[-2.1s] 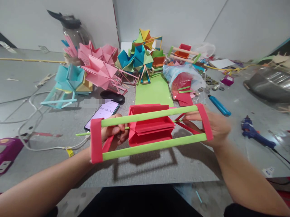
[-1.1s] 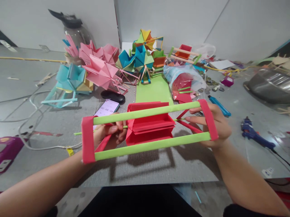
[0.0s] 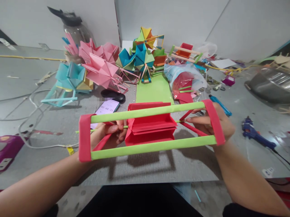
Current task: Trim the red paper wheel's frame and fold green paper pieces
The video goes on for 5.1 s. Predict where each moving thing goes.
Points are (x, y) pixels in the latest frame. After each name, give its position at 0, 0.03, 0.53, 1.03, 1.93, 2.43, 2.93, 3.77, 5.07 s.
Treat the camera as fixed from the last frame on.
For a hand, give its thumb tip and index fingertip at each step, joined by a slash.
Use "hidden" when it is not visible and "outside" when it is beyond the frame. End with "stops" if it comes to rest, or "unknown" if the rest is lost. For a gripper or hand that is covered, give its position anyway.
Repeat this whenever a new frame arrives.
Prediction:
right hand: (187, 122)/(184, 121) (187, 123)/(184, 121) (184, 121)/(185, 125) (186, 121)/(186, 124) (186, 122)/(184, 124) (186, 121)/(182, 123) (186, 121)/(183, 121) (179, 128)/(188, 133) (179, 126)/(180, 127)

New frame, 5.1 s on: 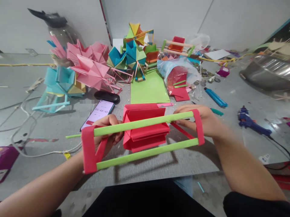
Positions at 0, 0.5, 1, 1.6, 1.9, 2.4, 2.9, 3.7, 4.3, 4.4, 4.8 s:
right hand: (174, 122)/(175, 123) (176, 118)/(173, 119) (175, 117)/(175, 120) (174, 119)/(176, 122) (175, 118)/(179, 121) (176, 116)/(180, 121) (177, 117)/(176, 120) (176, 117)/(173, 116) (173, 121)/(176, 122) (174, 122)/(176, 123) (182, 111)/(181, 114)

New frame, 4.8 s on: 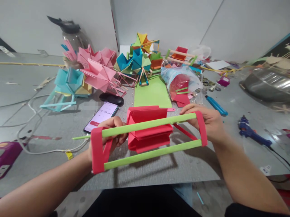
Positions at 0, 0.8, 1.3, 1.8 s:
right hand: (185, 117)/(184, 119) (178, 120)/(174, 120) (178, 123)/(174, 121) (176, 123)/(174, 121)

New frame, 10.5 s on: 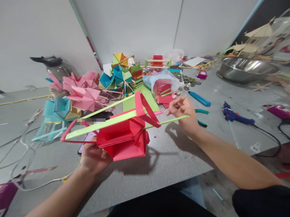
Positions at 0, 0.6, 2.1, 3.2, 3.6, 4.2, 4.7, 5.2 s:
right hand: (170, 106)/(175, 106) (160, 126)/(161, 124) (159, 120)/(157, 120) unknown

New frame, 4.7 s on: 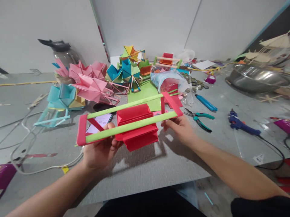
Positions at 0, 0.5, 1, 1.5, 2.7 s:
left hand: (111, 131)/(109, 136) (112, 132)/(107, 137) (111, 133)/(106, 137) (112, 132)/(108, 135) (119, 145)/(119, 148)
right hand: (162, 121)/(164, 124) (161, 124)/(165, 124) (162, 124)/(163, 123) (163, 118)/(166, 128) (161, 121)/(164, 118)

